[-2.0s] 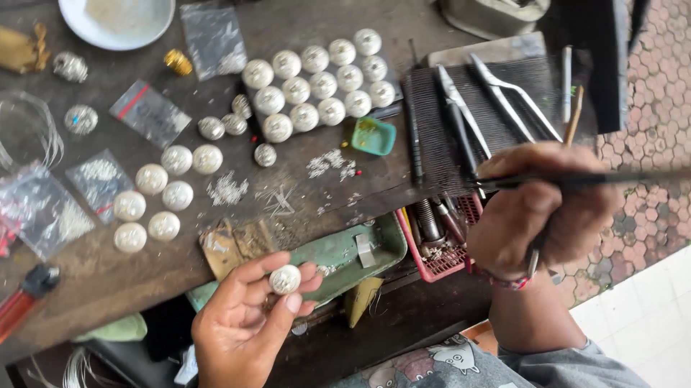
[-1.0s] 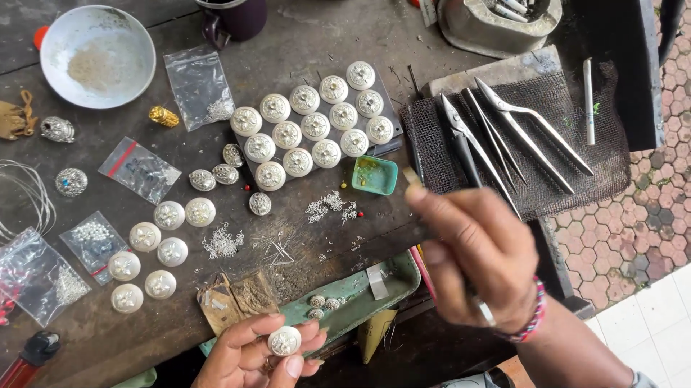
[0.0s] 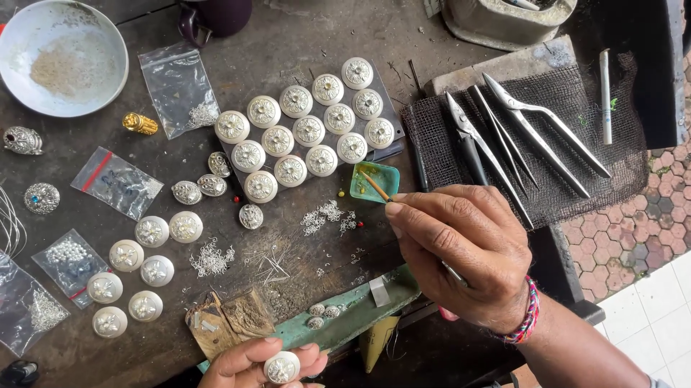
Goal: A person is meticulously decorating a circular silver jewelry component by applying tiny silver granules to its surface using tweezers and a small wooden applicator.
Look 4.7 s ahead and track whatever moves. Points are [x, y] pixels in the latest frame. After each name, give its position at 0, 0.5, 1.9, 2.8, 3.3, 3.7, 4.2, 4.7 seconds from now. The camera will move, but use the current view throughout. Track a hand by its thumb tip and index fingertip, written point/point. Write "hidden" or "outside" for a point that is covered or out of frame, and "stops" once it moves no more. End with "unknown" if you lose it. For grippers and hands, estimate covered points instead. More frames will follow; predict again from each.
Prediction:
round ornate silver dome: [282, 368] hidden [269, 372] [247, 386] stops
thin brush-like applicator with wooden tip: [416, 231] [412, 230] [437, 305] outside outside outside stops
right hand: [395, 212]/[392, 210] [393, 214]/[387, 210] [411, 292]/[419, 283] outside outside outside outside outside

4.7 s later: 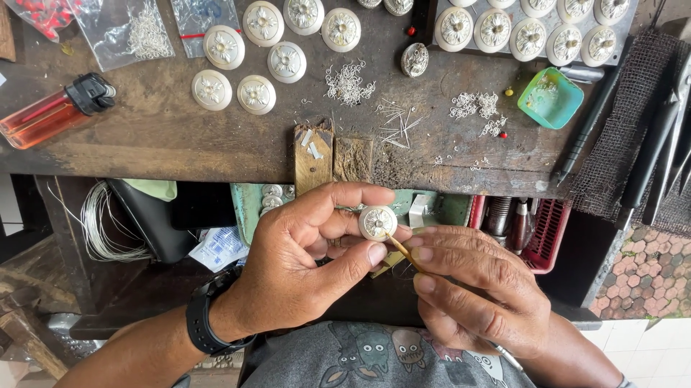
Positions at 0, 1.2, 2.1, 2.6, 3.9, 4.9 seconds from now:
round ornate silver dome: [378, 222] [395, 220] stops
thin brush-like applicator with wooden tip: [453, 302] outside [618, 193] [619, 177] [602, 185] [625, 192]
dark metal tweezers: [668, 160] outside [543, 210] [543, 193] [534, 194] [555, 206]
left hand: [382, 251]/[389, 201] [404, 246]/[398, 195] [410, 240]/[400, 196] stops
right hand: [424, 303]/[424, 282] outside [587, 175]/[601, 169] [592, 160]/[596, 154] [565, 167]/[583, 156] [588, 175]/[607, 171]

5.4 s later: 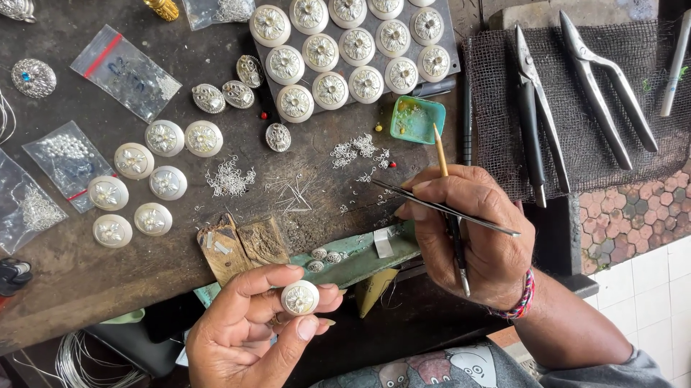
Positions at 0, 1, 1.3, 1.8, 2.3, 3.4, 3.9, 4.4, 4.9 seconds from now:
round ornate silver dome: [300, 297] [300, 297] [300, 298] [300, 298] [300, 299] [298, 301] [275, 308] [278, 305] [279, 304]
thin brush-like applicator with wooden tip: [451, 210] [448, 209] [446, 208] [449, 209] [448, 210] [463, 240] [405, 341] [393, 321] [372, 332]
dark metal tweezers: [445, 207] [443, 207] [439, 205] [442, 205] [440, 206] [462, 243] [409, 352] [398, 335] [377, 347]
left hand: [313, 316]/[299, 273] [315, 318]/[300, 274] [316, 317]/[299, 275] [314, 317]/[301, 275] [314, 317]/[300, 273] [311, 323]/[297, 278] [283, 333]/[278, 283] stops
right hand: [421, 202]/[423, 193] [418, 201]/[421, 190] [417, 201]/[418, 191] [421, 199]/[423, 192] [420, 202]/[421, 194] [427, 235]/[440, 234] [395, 334]/[352, 324] [377, 331]/[349, 314] [354, 345]/[353, 339]

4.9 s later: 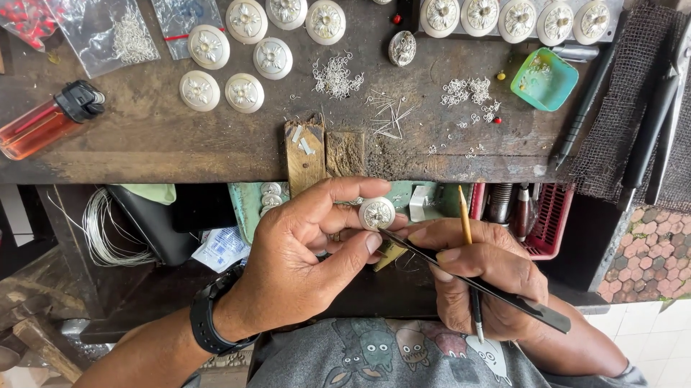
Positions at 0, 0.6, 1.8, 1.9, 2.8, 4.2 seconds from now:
thin brush-like applicator with wooden tip: [472, 265] [475, 264] [496, 275] [490, 274] [479, 270] [627, 199]
dark metal tweezers: [475, 280] [478, 278] [483, 273] [477, 272] [466, 268] [620, 193]
left hand: [376, 239]/[386, 191] [377, 240]/[387, 190] [380, 251]/[381, 198] [380, 250]/[378, 198] [377, 245]/[379, 202] [396, 237]/[392, 193]
right hand: [446, 273]/[448, 267] [446, 273]/[454, 271] [459, 282]/[462, 255] [453, 277]/[460, 251] [444, 271]/[451, 246] [586, 181]/[612, 171]

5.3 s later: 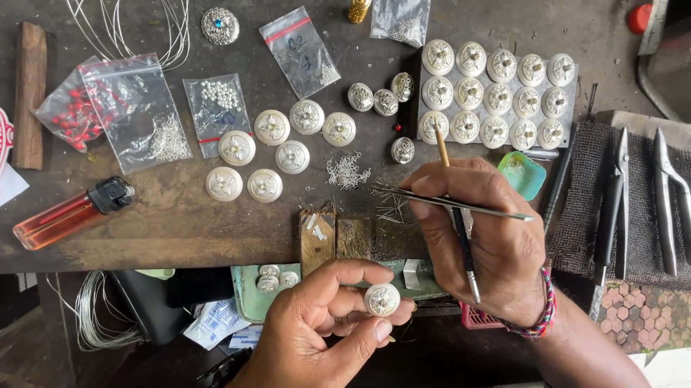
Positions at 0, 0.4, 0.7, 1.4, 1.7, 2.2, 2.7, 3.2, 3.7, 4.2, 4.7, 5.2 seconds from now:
thin brush-like applicator with wooden tip: [457, 212] [439, 214] [439, 214] [532, 309] [516, 352] [480, 349] [496, 350] [498, 355] [489, 353] [484, 356] [485, 357] [490, 331]
dark metal tweezers: [452, 203] [432, 208] [429, 207] [533, 312] [521, 364] [486, 373] [499, 356] [500, 362] [496, 364] [493, 374] [491, 377] [483, 315]
left hand: [389, 325]/[388, 281] [389, 325]/[388, 283] [389, 327]/[388, 283] [391, 327]/[390, 281] [388, 328]/[382, 279] [385, 324]/[375, 279] [386, 324]/[375, 281] [387, 324]/[373, 279] [391, 324]/[375, 276] [388, 324]/[372, 280] [388, 323]/[373, 282] [386, 327]/[367, 283]
right hand: [424, 201]/[424, 187] [410, 201]/[408, 194] [409, 200]/[407, 194] [488, 298]/[499, 296] [487, 353]/[490, 352] [457, 357]/[439, 342] [463, 351]/[467, 355] [466, 357]/[465, 355] [460, 357]/[460, 356] [455, 364]/[460, 359] [449, 360]/[461, 360] [465, 326]/[471, 309]

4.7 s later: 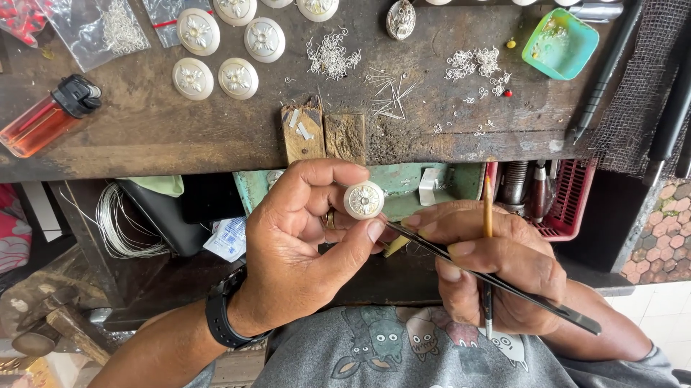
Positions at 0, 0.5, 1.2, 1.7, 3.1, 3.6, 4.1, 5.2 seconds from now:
round ornate silver dome: [364, 200] [354, 199] [354, 201] [356, 202] [345, 204] stops
thin brush-like applicator with wooden tip: [488, 258] [494, 227] [490, 222] [488, 223] [475, 266] [473, 265] [471, 266] [484, 237]
dark metal tweezers: [493, 277] [487, 210] [478, 199] [476, 200] [474, 278] [474, 275] [472, 275] [485, 226]
left hand: [379, 223]/[361, 180] [373, 224]/[352, 179] [373, 226]/[349, 182] [374, 227]/[351, 183] [362, 229]/[347, 187] [365, 231]/[347, 186] stops
right hand: [448, 262]/[459, 261] [465, 222]/[474, 205] [458, 211]/[462, 196] [456, 214]/[461, 196] [441, 270]/[449, 269] [440, 266]/[448, 265] [440, 266]/[446, 263] [457, 235]/[474, 218]

